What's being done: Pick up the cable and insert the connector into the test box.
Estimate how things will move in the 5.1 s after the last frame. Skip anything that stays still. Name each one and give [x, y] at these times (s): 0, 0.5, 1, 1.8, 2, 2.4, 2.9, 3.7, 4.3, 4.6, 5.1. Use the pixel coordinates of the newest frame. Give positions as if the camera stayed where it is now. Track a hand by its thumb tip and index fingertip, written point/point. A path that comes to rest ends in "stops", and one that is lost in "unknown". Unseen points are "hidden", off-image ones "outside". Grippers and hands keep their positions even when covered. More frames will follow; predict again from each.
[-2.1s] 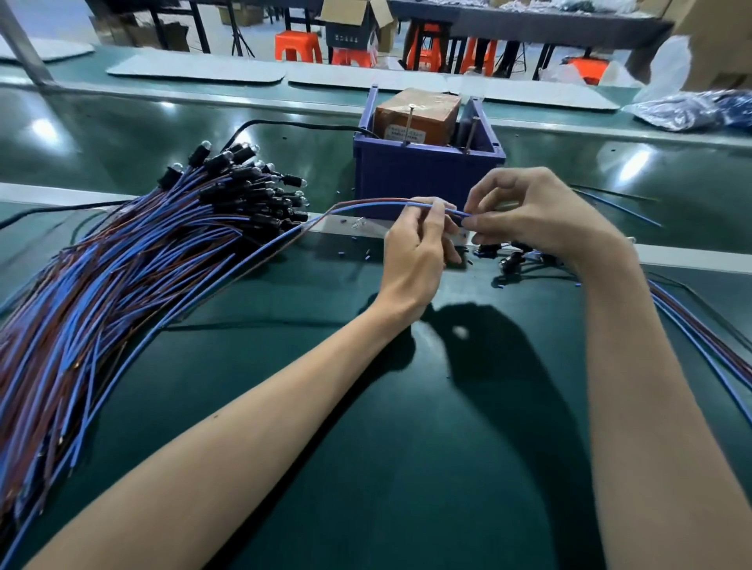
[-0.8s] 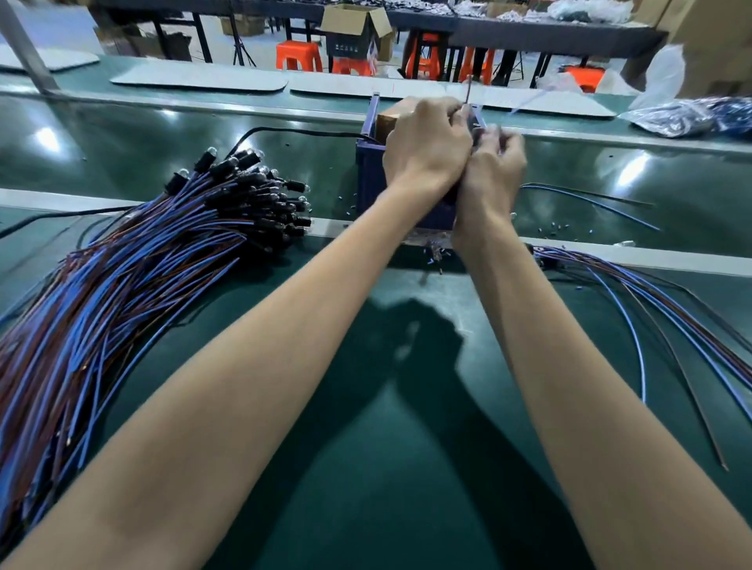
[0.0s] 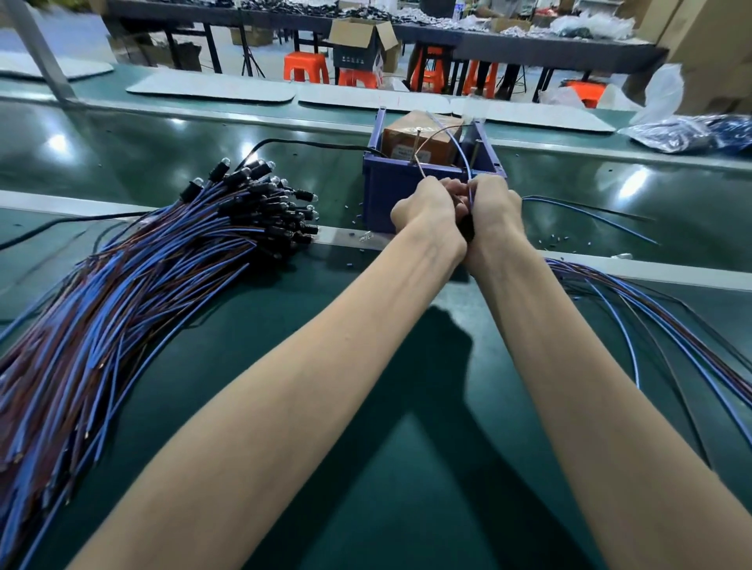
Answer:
blue and brown cable with lamp connector: [463, 197] [457, 221] [452, 217] [425, 251] [420, 255] [437, 283] [436, 272] [457, 242] [457, 252] [417, 303] [396, 307]
left hand: [440, 198]/[457, 193] [420, 199]/[425, 196] [393, 179]/[393, 183] [357, 188]/[361, 176] [345, 177]/[356, 174] [351, 179]/[361, 181] [323, 191]/[325, 176] [300, 193]/[305, 179] [308, 172]/[293, 177] [318, 176]/[298, 177] [303, 175]/[319, 159]
right hand: [464, 199]/[458, 192] [470, 205]/[467, 191] [490, 213]/[482, 197] [497, 205]/[493, 204] [509, 210]/[509, 211] [538, 200]/[527, 198] [558, 210]/[547, 200] [599, 214]/[595, 195] [599, 212]/[591, 195] [591, 204]/[583, 195] [561, 206]/[545, 205]

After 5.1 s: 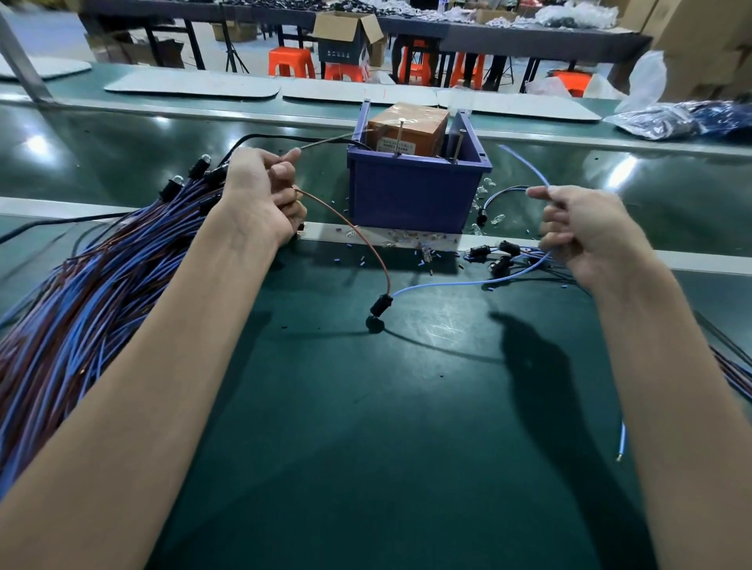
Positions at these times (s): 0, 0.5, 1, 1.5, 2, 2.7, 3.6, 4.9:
blue and brown cable with lamp connector: [384, 301] [402, 411] [462, 446] [462, 447] [459, 444] [430, 435] [405, 417] [498, 281]
left hand: [285, 170]/[301, 154] [392, 204]/[427, 205] [429, 231]/[463, 239] [429, 230]/[462, 239] [403, 193]/[421, 215] [378, 203]/[401, 206] [335, 204]/[348, 191] [492, 325]/[484, 332]
right hand: [546, 195]/[531, 194] [488, 200]/[467, 203] [475, 197]/[458, 203] [469, 195]/[452, 203] [474, 197]/[458, 205] [486, 195]/[470, 201] [512, 202]/[497, 195] [591, 149]/[561, 153]

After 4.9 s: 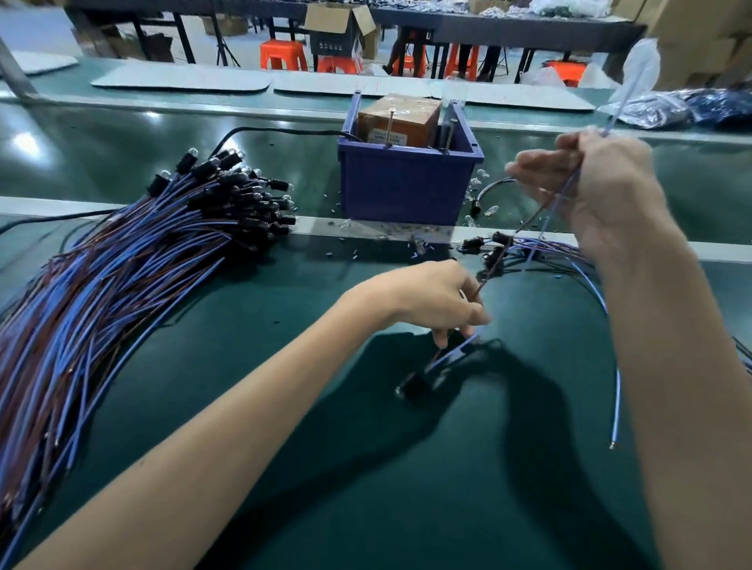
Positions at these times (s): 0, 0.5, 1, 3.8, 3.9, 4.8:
blue and brown cable with lamp connector: [491, 270] [588, 242] [578, 292] hidden hidden hidden
blue and brown cable with lamp connector: hidden hidden hidden [270, 149] [322, 162] [458, 326]
left hand: [486, 315]/[478, 322] [533, 239]/[514, 238] [514, 292]/[536, 265] unknown
right hand: [584, 135]/[553, 139] outside [521, 257]/[532, 231] [358, 150]/[356, 143] [416, 141]/[419, 128] [409, 224]/[414, 232]

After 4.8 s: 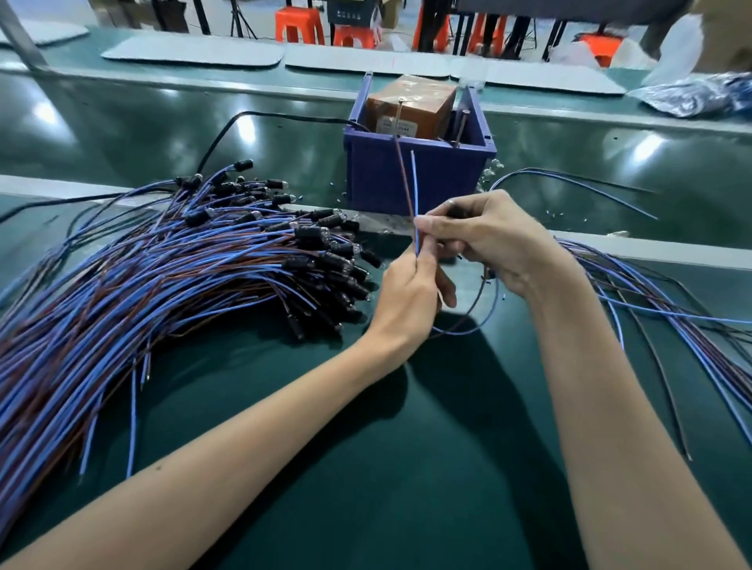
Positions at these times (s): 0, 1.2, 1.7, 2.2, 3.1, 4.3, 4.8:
blue and brown cable with lamp connector: [458, 329] [431, 314] [430, 315] [432, 314] [520, 323] [584, 288] hidden
left hand: [429, 230]/[456, 262] [390, 205]/[412, 212] [399, 210]/[409, 190] [408, 212]/[417, 194] [477, 274]/[470, 281] unknown
right hand: [414, 222]/[418, 231] [486, 207]/[499, 184] [476, 206]/[475, 182] [459, 211]/[462, 181] [525, 238]/[512, 228] [529, 244]/[492, 239] [350, 248]/[360, 246]

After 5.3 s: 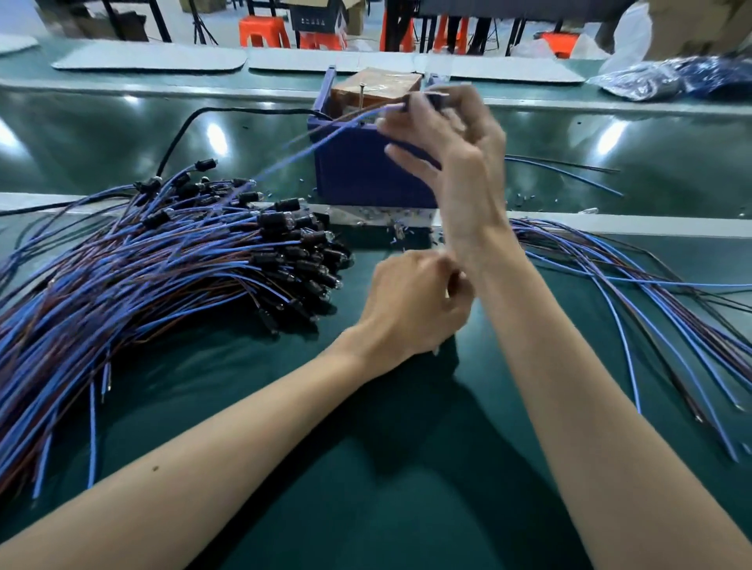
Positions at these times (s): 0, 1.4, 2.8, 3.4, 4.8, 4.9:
blue and brown cable with lamp connector: [300, 153] [448, 303] [445, 291] [442, 281] [443, 287] [443, 288]
left hand: [456, 267]/[445, 287] [396, 194]/[431, 225] [362, 209]/[381, 176] [362, 208]/[347, 168] [383, 218]/[382, 184] [383, 217]/[383, 183]
right hand: [410, 109]/[413, 111] [417, 180]/[419, 194] [442, 182]/[423, 183] [446, 182]/[429, 169] [435, 182]/[417, 160] [433, 183]/[415, 159]

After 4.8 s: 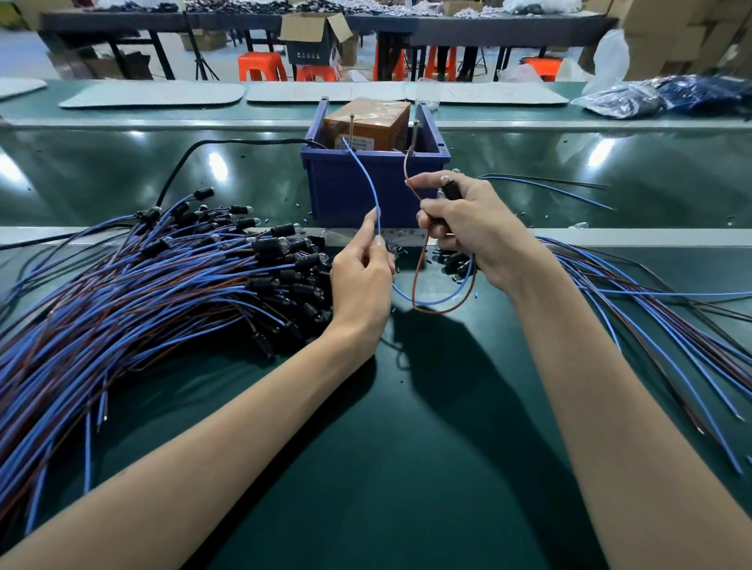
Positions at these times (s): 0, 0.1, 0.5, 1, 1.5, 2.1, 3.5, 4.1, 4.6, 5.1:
blue and brown cable with lamp connector: [437, 306] [437, 306] [436, 303] [436, 299] [458, 313] [513, 270] hidden hidden hidden hidden
blue and brown cable with lamp connector: hidden hidden hidden hidden hidden hidden [249, 233] [391, 250] [464, 323] [460, 306]
left hand: [375, 239]/[374, 206] [376, 239]/[374, 206] [381, 242]/[383, 210] [384, 244]/[392, 211] [409, 255]/[349, 182] [549, 330]/[551, 353] [445, 294]/[460, 295] [413, 233]/[433, 229] [438, 246]/[457, 262] [392, 237]/[418, 237]
right hand: [424, 203]/[405, 183] [422, 205]/[404, 183] [438, 206]/[421, 191] [464, 215]/[457, 195] [424, 201]/[417, 221] [493, 181]/[494, 182] [333, 213]/[325, 200] [475, 143]/[474, 151] [422, 224]/[429, 228] [441, 210]/[453, 210]

